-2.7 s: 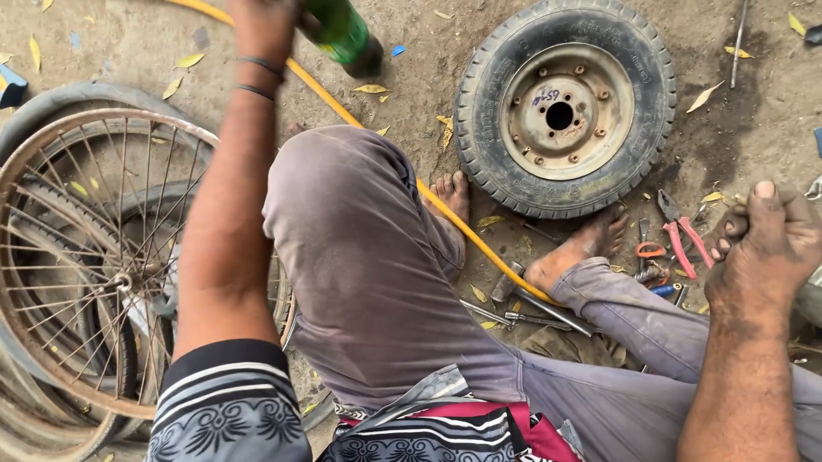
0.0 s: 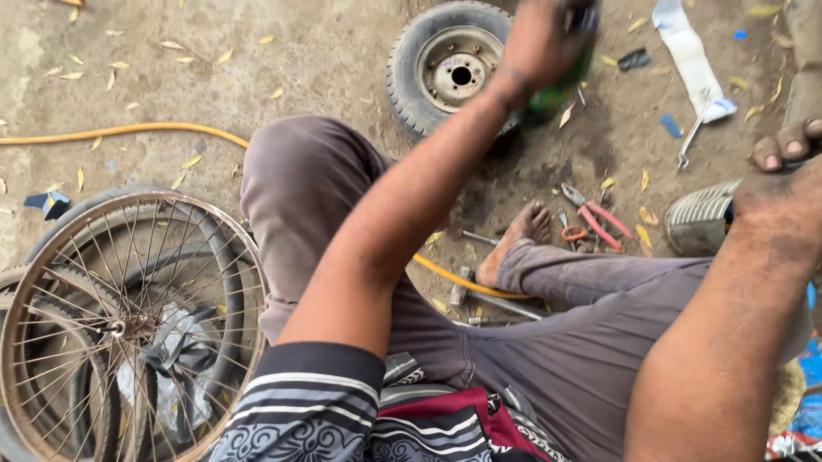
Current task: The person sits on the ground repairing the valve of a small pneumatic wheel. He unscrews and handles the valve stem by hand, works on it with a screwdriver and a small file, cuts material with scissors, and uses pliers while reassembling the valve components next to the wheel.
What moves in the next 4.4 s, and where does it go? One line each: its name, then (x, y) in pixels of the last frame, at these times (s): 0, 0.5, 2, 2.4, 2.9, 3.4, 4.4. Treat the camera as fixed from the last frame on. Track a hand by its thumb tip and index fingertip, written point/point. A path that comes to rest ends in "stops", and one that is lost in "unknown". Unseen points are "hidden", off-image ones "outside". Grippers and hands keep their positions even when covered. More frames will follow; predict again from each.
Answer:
green plastic bottle: (560, 77) (491, 166) hidden hidden hidden hidden (497, 156)
left hand: (611, 17)/outside (514, 144)/(516, 127) (524, 122)/(517, 116) (522, 125)/(517, 116) (525, 119)/(517, 117) (525, 128)/(518, 113) (527, 127)/(514, 108)
right hand: outside outside (771, 62)/(768, 74) (767, 58)/(764, 64) (763, 63)/(763, 73) (753, 65)/(754, 77) (747, 69)/(748, 80)

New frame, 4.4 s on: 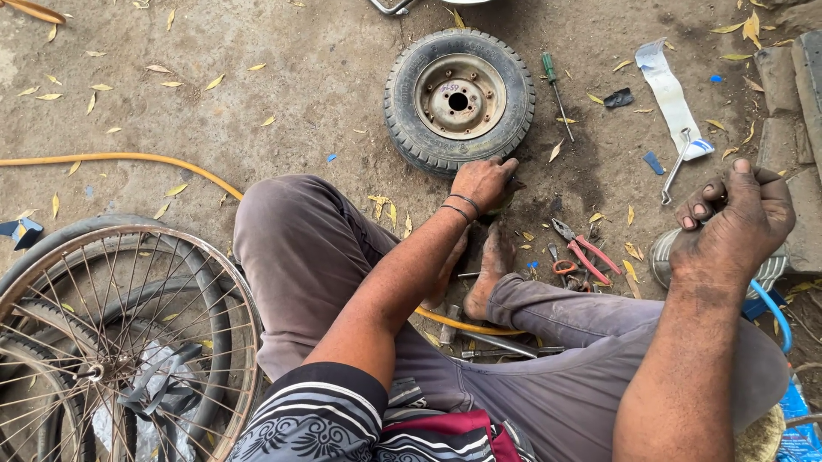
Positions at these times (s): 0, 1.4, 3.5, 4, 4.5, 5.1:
green plastic bottle: (495, 208) (484, 190) stops
left hand: (525, 186)/(512, 166) (495, 13)/(501, 34) unknown
right hand: (741, 166)/(742, 175) (686, 154)/(683, 142) (532, 226)/(529, 222) (493, 221)/(495, 212) unknown

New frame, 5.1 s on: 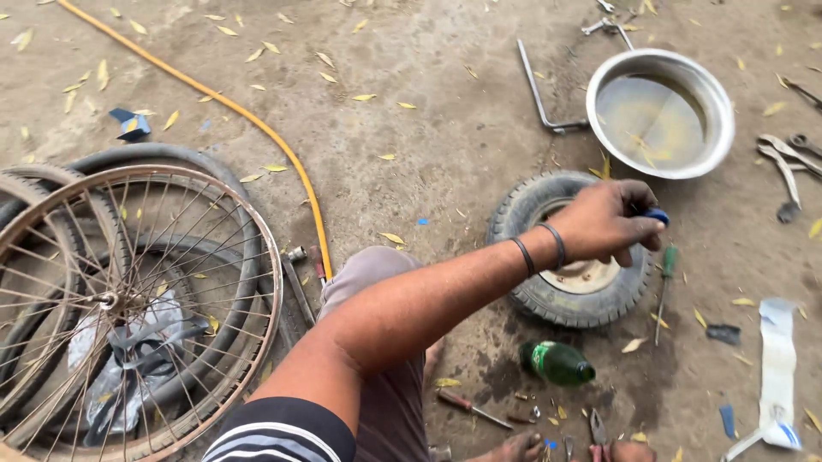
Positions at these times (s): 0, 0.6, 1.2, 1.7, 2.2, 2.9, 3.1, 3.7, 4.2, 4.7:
blue bottle cap: (656, 217) (676, 228) (659, 325) (648, 324) hidden hidden hidden hidden hidden hidden
short green-handled screwdriver: hidden hidden hidden (644, 384) (641, 386) (651, 347) (652, 366) (651, 384) (649, 404) (645, 404)
left hand: (657, 225)/(652, 224) (675, 237)/(671, 237) (658, 332)/(654, 330) (648, 343)/(645, 317) (633, 364)/(635, 329) (674, 331)/(639, 324) (672, 337)/(648, 335) (684, 324)/(686, 309) (651, 352)/(610, 357) (635, 330)/(594, 345)
right hand: (602, 437)/(604, 430) (704, 362)/(715, 348) (663, 360)/(671, 347) (646, 357)/(648, 344) (641, 349)/(635, 333) (650, 351)/(653, 347) (638, 366)/(650, 366) (646, 360)/(647, 361) (633, 401)/(658, 392) (628, 399)/(647, 392)

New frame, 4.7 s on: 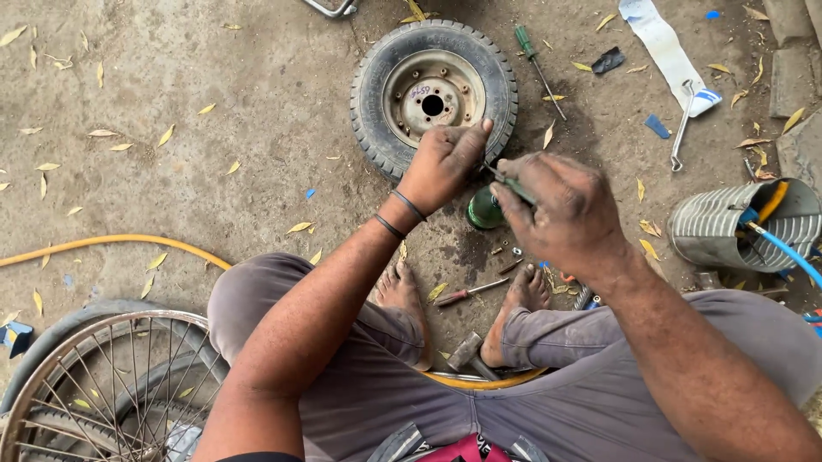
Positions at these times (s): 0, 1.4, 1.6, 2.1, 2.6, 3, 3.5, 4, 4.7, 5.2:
blue bottle cap: hidden hidden (482, 141) (490, 161) (471, 155) (469, 146) (459, 142) (450, 139) (416, 115) (418, 100)
short green-handled screwdriver: (511, 185) (505, 174) (513, 167) (532, 153) (548, 139) (508, 169) (539, 154) (562, 143) hidden hidden
left hand: (486, 128)/(473, 168) (490, 121)/(470, 129) (503, 160)/(487, 128) (507, 194)/(510, 159) (492, 175)/(480, 132) (480, 157)/(482, 126) (478, 176)/(482, 151) (470, 147)/(473, 121) (408, 109)/(432, 103) (400, 83)/(431, 98)
right hand: (499, 192)/(504, 174) (498, 178)/(512, 159) (504, 171)/(508, 153) (521, 174)/(511, 157) (536, 147)/(547, 135) (511, 181)/(504, 151) (501, 196)/(489, 180) (548, 150)/(552, 141) (552, 89)/(565, 79) (532, 76)/(530, 83)

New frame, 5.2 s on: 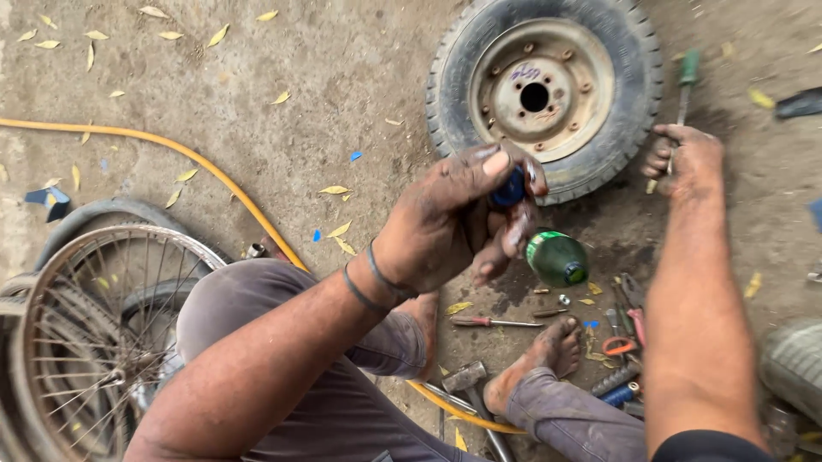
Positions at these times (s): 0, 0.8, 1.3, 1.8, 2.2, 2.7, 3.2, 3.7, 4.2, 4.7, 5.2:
blue bottle cap: (509, 187) (473, 235) (471, 204) (466, 178) (470, 186) (493, 188) (491, 193) (492, 202) (469, 224) (481, 208) (493, 211)
long green-handled screwdriver: (678, 118) outside (549, 420) (554, 401) (535, 428) (552, 428) (565, 411) (559, 414) (539, 432) (594, 424) (547, 424)
left hand: (492, 153)/(530, 189) (465, 201)/(503, 236) (462, 163)/(500, 206) (503, 198)/(478, 164) (528, 213)/(486, 175) (542, 232)/(525, 187) (540, 237)/(524, 199) (544, 242)/(519, 212) (498, 266)/(503, 230) (506, 226)/(501, 190) (489, 211)/(506, 199)
right hand: (679, 109)/(670, 116) outside outside (598, 454)/(635, 440) outside/(614, 455) outside/(623, 448) (600, 458)/(627, 430) (592, 458)/(616, 426) outside/(595, 440) outside/(664, 460) (574, 455)/(593, 425)

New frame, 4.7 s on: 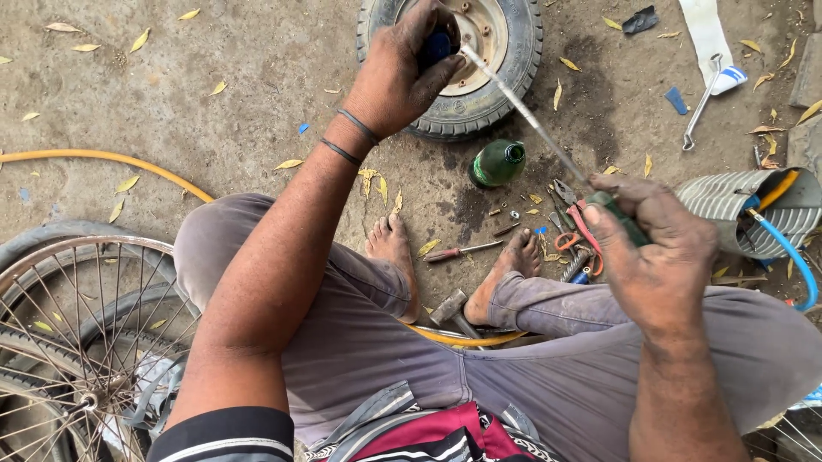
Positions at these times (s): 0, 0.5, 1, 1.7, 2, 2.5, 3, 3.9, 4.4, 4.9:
blue bottle cap: (437, 46) (445, 57) hidden hidden hidden hidden hidden (446, 209) stops
long green-handled screwdriver: (550, 141) (520, 153) (492, 150) (473, 147) (466, 146) (465, 146) (484, 168) (479, 222) (474, 212) (471, 214)
left hand: (458, 59)/(449, 24) (442, 64)/(453, 37) (443, 51)/(444, 43) (429, 52)/(434, 46) (424, 53)/(425, 51) (410, 62)/(419, 58) (430, 102)/(438, 94) (443, 212)/(451, 191) (431, 210)/(442, 188) (431, 209)/(439, 188)
right hand: (590, 209)/(603, 181) (546, 213)/(553, 183) (512, 214)/(517, 179) (489, 208)/(493, 183) (477, 194)/(481, 181) (480, 208)/(485, 178) (495, 209)/(501, 190) (491, 242)/(495, 225) (490, 234)/(491, 219) (484, 235)/(483, 220)

